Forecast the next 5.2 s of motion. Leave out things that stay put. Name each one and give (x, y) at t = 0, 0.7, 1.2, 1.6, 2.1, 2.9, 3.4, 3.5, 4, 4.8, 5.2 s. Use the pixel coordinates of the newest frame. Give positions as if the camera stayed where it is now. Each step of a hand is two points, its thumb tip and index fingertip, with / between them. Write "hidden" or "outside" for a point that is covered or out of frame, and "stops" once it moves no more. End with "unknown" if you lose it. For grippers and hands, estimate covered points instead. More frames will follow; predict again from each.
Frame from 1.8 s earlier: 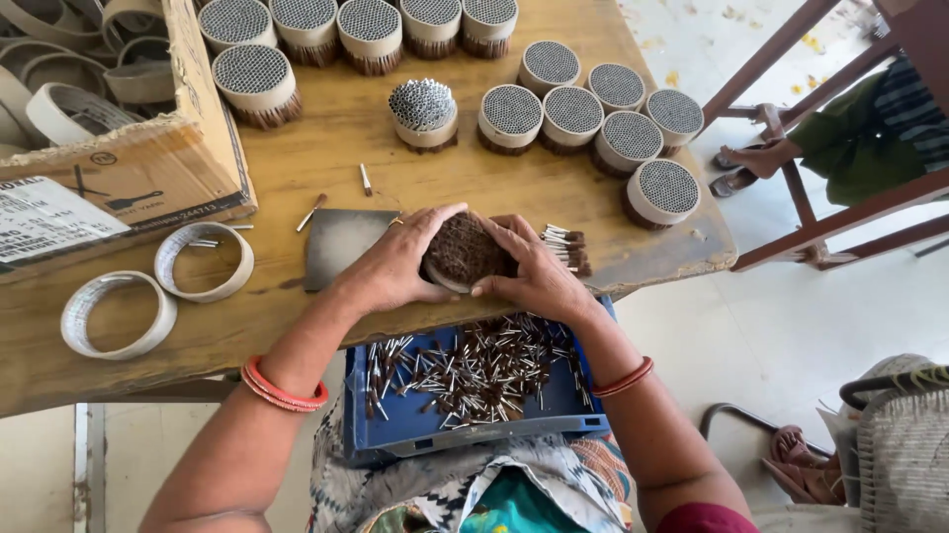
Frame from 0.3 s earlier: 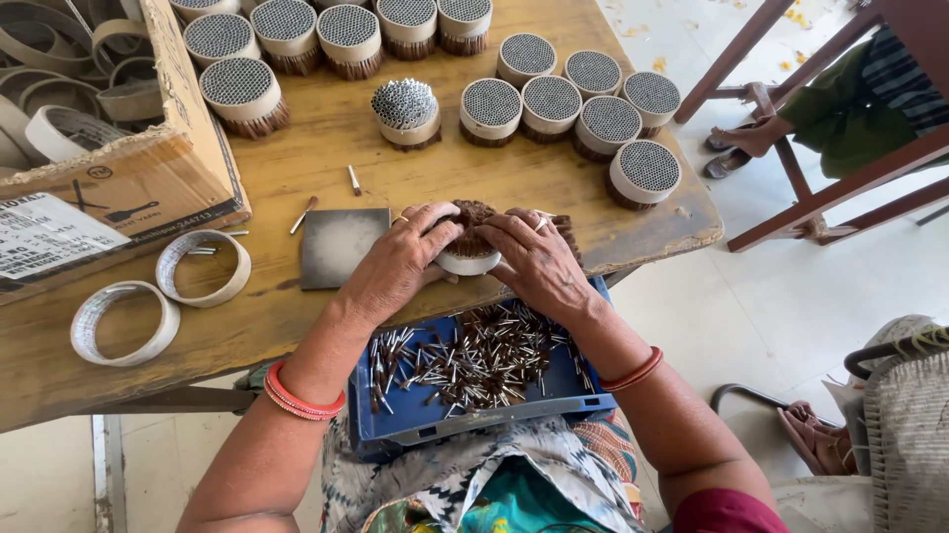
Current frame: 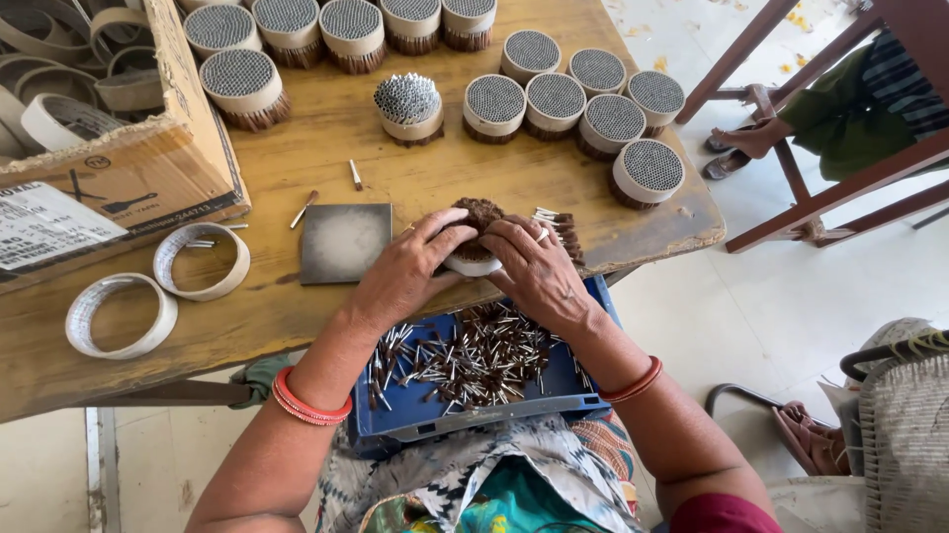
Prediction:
brown bristle bundle in a cardboard ring: (474, 240) (468, 225) (479, 230) (478, 234) (479, 234) (470, 223) (465, 217) (470, 224) (469, 229) (480, 237) (477, 243)
left hand: (460, 277)/(473, 229) (487, 269)/(468, 186) (503, 276)/(493, 199) (506, 276)/(504, 214) (503, 271)/(442, 170) (503, 255)/(434, 163) (497, 247)/(415, 165) (501, 258)/(425, 168) (501, 257)/(439, 175) (510, 276)/(438, 173) (503, 285)/(425, 176)
right hand: (491, 281)/(483, 236) (492, 263)/(485, 239) (524, 260)/(474, 231) (533, 276)/(477, 240) (466, 264)/(477, 178) (465, 293)/(475, 182) (517, 238)/(525, 177) (576, 217)/(542, 181) (574, 212)/(531, 184) (478, 275)/(489, 176) (517, 240)/(532, 149)

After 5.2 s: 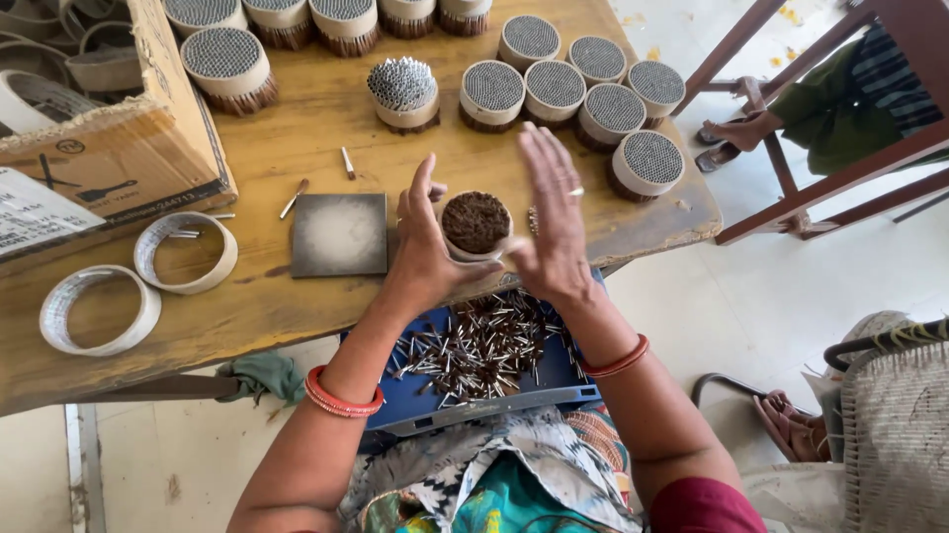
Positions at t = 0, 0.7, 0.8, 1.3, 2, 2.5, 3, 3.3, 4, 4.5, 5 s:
small bunch of metal-ferruled brush tips: hidden (566, 251) (566, 246) (559, 251) (531, 232) (484, 235) (492, 251) (497, 261) hidden hidden hidden
left hand: (502, 271)/(423, 158) (501, 250)/(435, 153) (501, 246)/(434, 153) (500, 244)/(436, 155) (492, 246)/(474, 197) (477, 242)/(468, 229) (500, 263)/(458, 170) (498, 275)/(496, 201) (502, 284)/(495, 186) (507, 287)/(480, 178) (506, 279)/(464, 166)
right hand: (521, 225)/(537, 132) (590, 250)/(578, 230) (573, 258)/(565, 234) (570, 267)/(569, 240) (549, 235)/(545, 226) (497, 235)/(493, 221) (541, 257)/(520, 248) (512, 250)/(496, 246) (512, 263)/(489, 254) (525, 256)/(491, 246) (479, 316)/(475, 207)

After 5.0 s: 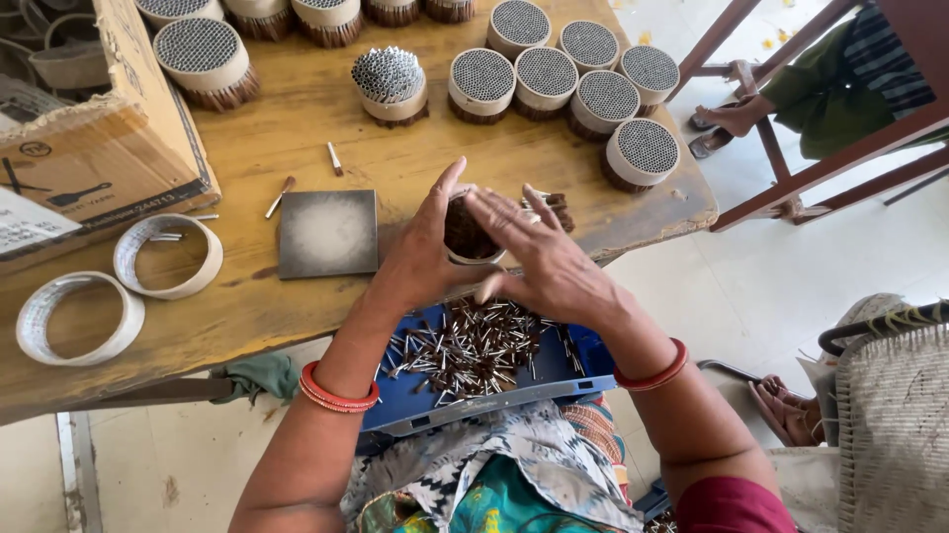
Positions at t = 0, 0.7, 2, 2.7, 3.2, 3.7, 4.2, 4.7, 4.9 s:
brown bristle bundle in a cardboard ring: (473, 227) (467, 230) (467, 230) (440, 219) (418, 232) (423, 227) (414, 226) (418, 219) (406, 214)
left hand: (500, 274)/(455, 159) (498, 274)/(434, 155) (474, 270)/(441, 184) (422, 259)/(425, 181) (392, 274)/(402, 192) (402, 264)/(409, 190) (378, 261)/(403, 181) (404, 251)/(405, 187) (393, 167)/(394, 184)
right hand: (473, 312)/(467, 202) (526, 256)/(529, 249) (482, 274)/(463, 187) (447, 259)/(440, 172) (437, 276)/(414, 179) (440, 260)/(430, 181) (426, 271)/(404, 178) (434, 257)/(427, 177) (424, 258)/(391, 166)

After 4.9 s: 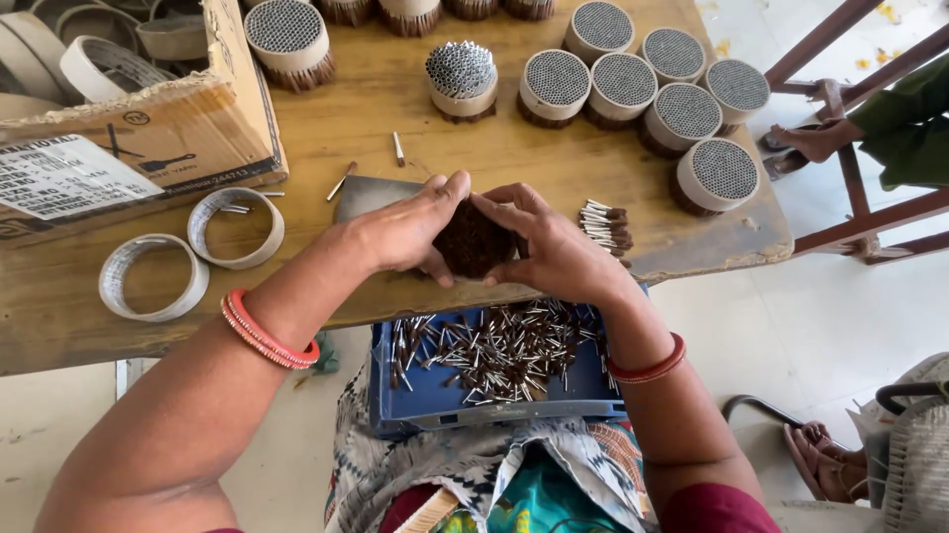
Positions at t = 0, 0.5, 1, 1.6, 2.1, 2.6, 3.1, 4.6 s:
brown bristle bundle in a cardboard ring: (473, 240) (471, 243) (492, 231) (397, 204) (430, 208) (428, 217) (440, 239) (415, 221)
blue plastic tray of brush tips: (500, 363) (500, 363) (500, 363) (500, 363) (525, 387) (543, 402) (577, 423) (548, 403)
left hand: (464, 192)/(460, 206) (450, 281)/(450, 209) (493, 281)/(483, 193) (426, 234)/(385, 171) (456, 246)/(407, 178) (458, 246)/(402, 186) (463, 275)/(430, 200) (458, 245)/(384, 183)
right hand: (489, 287)/(468, 195) (491, 292)/(478, 209) (508, 275)/(516, 202) (447, 339)/(432, 284) (469, 268)/(472, 233) (508, 298)/(530, 246) (519, 299)/(533, 253) (525, 294)/(537, 259)

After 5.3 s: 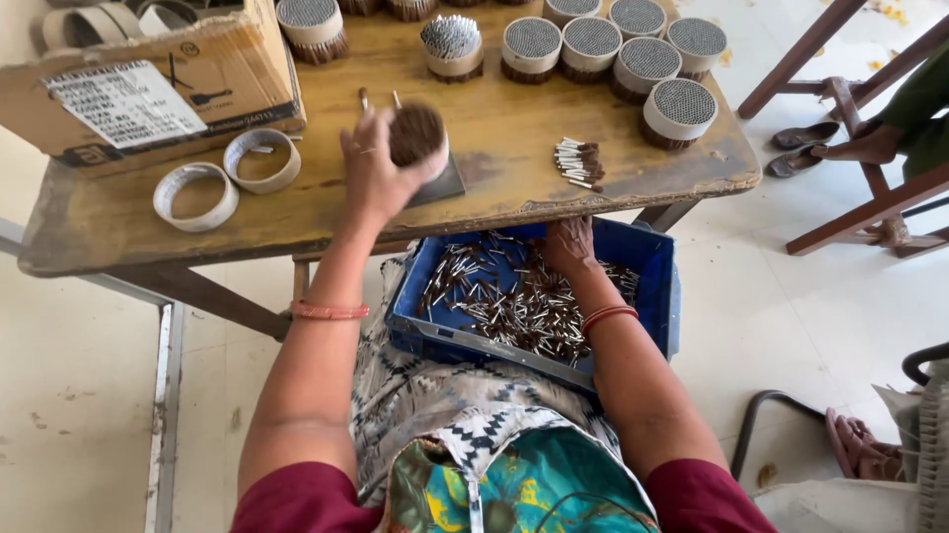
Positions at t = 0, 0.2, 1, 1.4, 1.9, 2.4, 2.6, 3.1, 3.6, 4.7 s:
brown bristle bundle in a cardboard ring: (418, 141) (411, 155) (425, 168) (411, 150) (407, 132) (421, 163) (405, 134) (449, 125) (554, 95) (554, 95)
left hand: (443, 159)/(396, 114) (441, 188)/(382, 122) (453, 197)/(395, 126) (436, 172)/(379, 126) (440, 166)/(377, 93) (445, 192)/(401, 135) (431, 161)/(373, 107) (447, 122)/(445, 103) (520, 72)/(504, 35) (174, 89)/(193, 71)
right hand: (532, 240)/(544, 207) (534, 239)/(544, 203) (534, 241)/(543, 210) (535, 241)/(544, 207) (534, 242)/(542, 210) (534, 239)/(543, 208) (535, 241)/(543, 208) (533, 241)/(542, 209) (529, 237)/(540, 212) (529, 233)/(535, 225)

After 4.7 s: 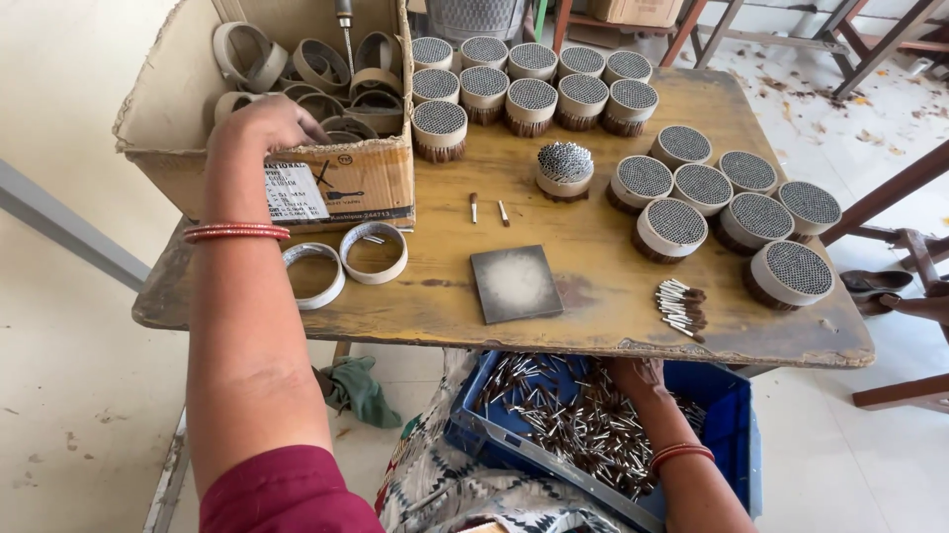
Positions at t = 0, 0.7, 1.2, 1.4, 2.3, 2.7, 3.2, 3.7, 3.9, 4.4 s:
square gray metal plate: (515, 283) (515, 283) (492, 275) stops
blue plastic tray of brush tips: (608, 437) (600, 424) (609, 429) (611, 433) (584, 409) stops
left hand: (306, 160)/(325, 145) (589, 264)/(595, 259) (596, 289)/(585, 265) (652, 361)/(644, 363) (594, 444)/(603, 428) (543, 354)/(515, 319) (563, 395)/(566, 358) (578, 452)/(566, 374) (555, 464)/(543, 380) (559, 423)/(556, 401)
right hand: (602, 345)/(608, 336) (611, 345)/(615, 325) (604, 356)/(616, 334) (593, 365)/(604, 341) (629, 405)/(654, 405) (616, 374)/(631, 359) (578, 361)/(575, 355) (559, 376)/(561, 349) (564, 418)/(573, 383) (575, 441)/(574, 403)

